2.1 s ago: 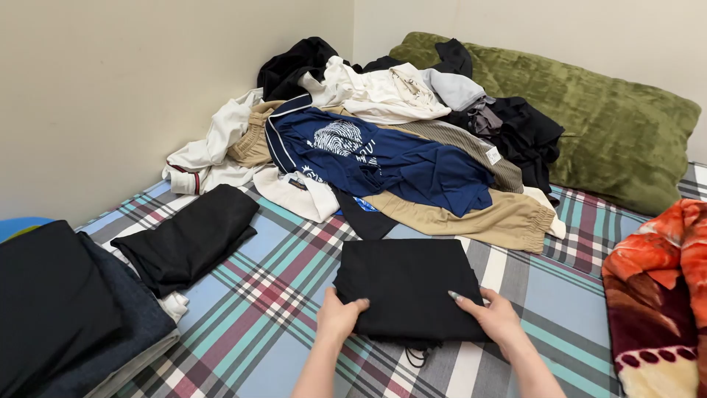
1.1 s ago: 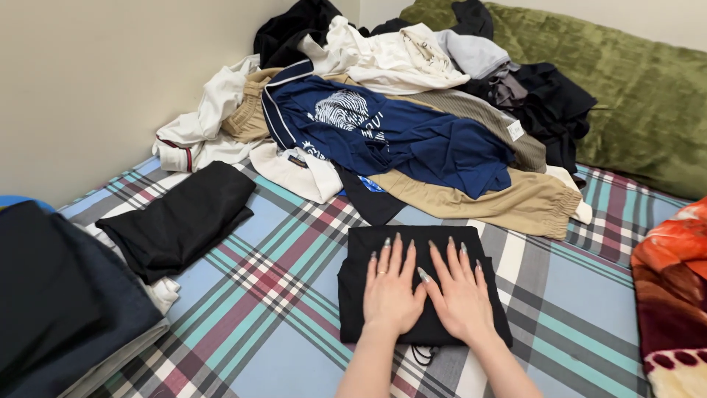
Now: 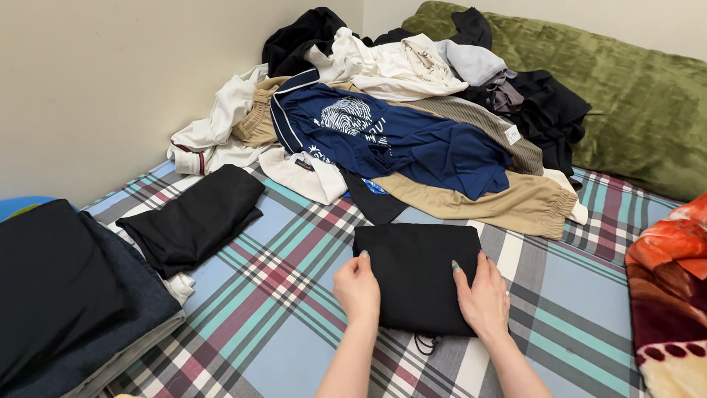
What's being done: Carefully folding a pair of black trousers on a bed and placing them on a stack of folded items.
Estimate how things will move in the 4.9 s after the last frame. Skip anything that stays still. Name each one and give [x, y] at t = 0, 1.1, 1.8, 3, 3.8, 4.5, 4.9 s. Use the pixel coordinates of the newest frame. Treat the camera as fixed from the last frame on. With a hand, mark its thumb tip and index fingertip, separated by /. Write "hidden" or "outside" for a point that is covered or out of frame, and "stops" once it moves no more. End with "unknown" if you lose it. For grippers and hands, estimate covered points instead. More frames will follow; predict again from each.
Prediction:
left hand: [361, 255]/[359, 281] [357, 222]/[374, 245] [346, 239]/[359, 258] [341, 250]/[355, 259] [336, 248]/[354, 270] [358, 284]/[365, 294] [336, 291]/[348, 313]
right hand: [458, 268]/[482, 254] [394, 288]/[397, 255] [395, 288]/[399, 255] [397, 288]/[399, 257] stops

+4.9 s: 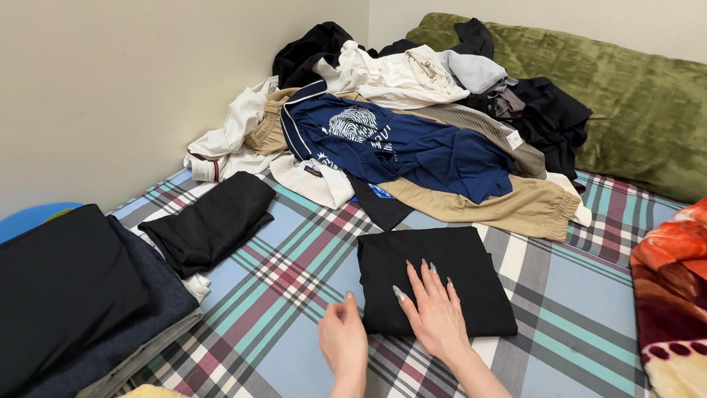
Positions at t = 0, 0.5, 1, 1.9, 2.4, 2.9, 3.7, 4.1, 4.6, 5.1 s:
left hand: [346, 294]/[358, 316] [370, 297]/[384, 313] [366, 309]/[348, 298] [361, 271]/[370, 278] [364, 269]/[372, 284] [387, 264]/[378, 291] [368, 285]/[374, 294] [361, 263]/[377, 270] [361, 243]/[362, 260] [363, 241]/[364, 255]
right hand: [402, 295]/[409, 264] [403, 295]/[408, 265] [400, 298]/[407, 266] [402, 295]/[407, 265] [405, 291]/[408, 263] [405, 290]/[409, 261] [401, 291]/[411, 255] [390, 298]/[392, 266] [386, 295]/[390, 262] [385, 295]/[387, 261]

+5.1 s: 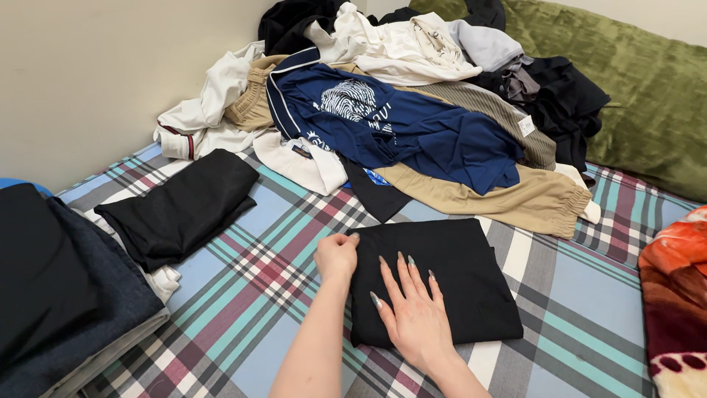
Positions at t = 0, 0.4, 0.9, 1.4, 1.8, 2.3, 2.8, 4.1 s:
left hand: [354, 235]/[355, 251] [333, 249]/[350, 260] [352, 297]/[363, 308] [368, 299]/[369, 316] [350, 282]/[362, 302] [354, 293]/[355, 305] [349, 312]/[351, 329] [348, 282]/[345, 280]
right hand: [378, 299]/[382, 260] [378, 300]/[380, 261] [381, 302]/[383, 265] [381, 302]/[383, 264] [382, 310]/[379, 267] [385, 336]/[372, 272] [385, 341]/[378, 272] [369, 259]/[373, 226]

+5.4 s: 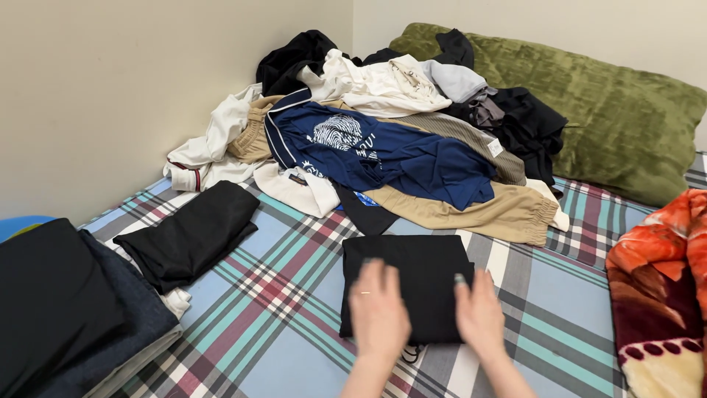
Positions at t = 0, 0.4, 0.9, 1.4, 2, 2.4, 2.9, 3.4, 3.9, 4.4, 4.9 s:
left hand: [392, 303]/[391, 268] [491, 348]/[451, 274] [452, 299]/[435, 273] [465, 268]/[436, 261] [446, 279]/[441, 277] [460, 275]/[452, 274] [464, 280]/[457, 275] [466, 282]/[460, 279] [462, 285]/[448, 256] [468, 288]/[455, 253] [358, 267]/[330, 248]
right hand: [461, 281]/[479, 270] [484, 284]/[473, 275] [486, 280]/[480, 274] [472, 286]/[470, 265] [464, 277]/[466, 263] [462, 275]/[458, 260] [467, 280]/[452, 270] [448, 275]/[448, 276] [463, 279]/[458, 274] [462, 262]/[463, 264] [445, 261]/[440, 263]

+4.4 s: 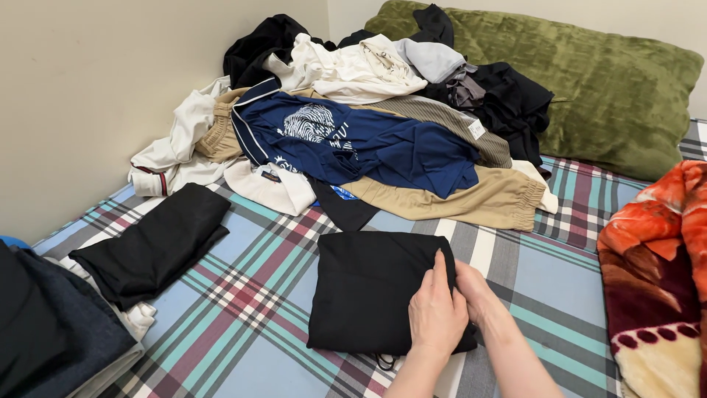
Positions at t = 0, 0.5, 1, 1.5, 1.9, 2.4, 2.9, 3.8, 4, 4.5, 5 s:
left hand: [453, 292]/[438, 253] [335, 273]/[305, 254] [376, 290]/[368, 266] [349, 277]/[323, 275] [335, 283]/[334, 288] [325, 277]/[323, 282] [333, 271]/[338, 278] [349, 258]/[349, 262] [333, 257]/[335, 262] [348, 260]/[348, 264] [335, 259]/[331, 263]
right hand: [448, 261]/[449, 263] [428, 263]/[423, 265] [428, 262]/[423, 264] [422, 262]/[426, 261] [426, 263]/[428, 261] [431, 259]/[430, 261] [429, 258]/[429, 262] [433, 256]/[432, 260] [433, 255]/[433, 259] [434, 254]/[433, 262] [438, 257]/[440, 257]

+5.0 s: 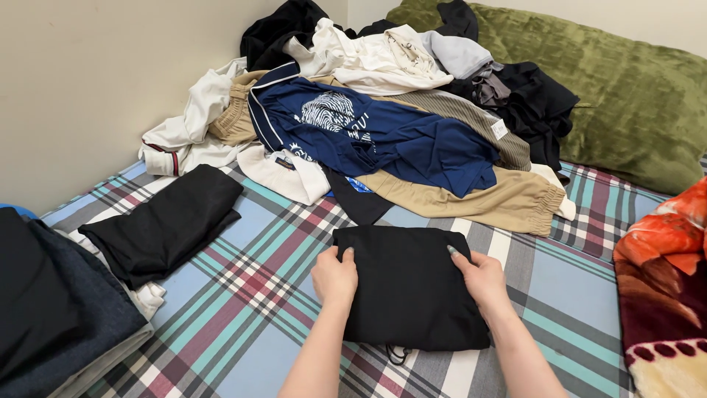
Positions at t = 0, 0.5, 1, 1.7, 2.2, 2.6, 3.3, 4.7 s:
black drawstring trousers: [409, 287] [407, 288] [407, 286] [402, 292] [405, 301] [405, 295] [407, 288] [399, 299]
left hand: [349, 252]/[344, 255] [355, 244]/[334, 256] [345, 250]/[337, 260] [339, 288]/[336, 307] [334, 309]/[332, 318] [330, 263]/[335, 274] [340, 246]/[325, 234] [406, 370]/[421, 306]
right hand: [453, 256]/[454, 255] [447, 242]/[450, 253] [469, 248]/[463, 259] [461, 273]/[474, 298] [467, 290]/[482, 319] [461, 257]/[464, 270] [452, 230]/[458, 246] [436, 299]/[456, 259]

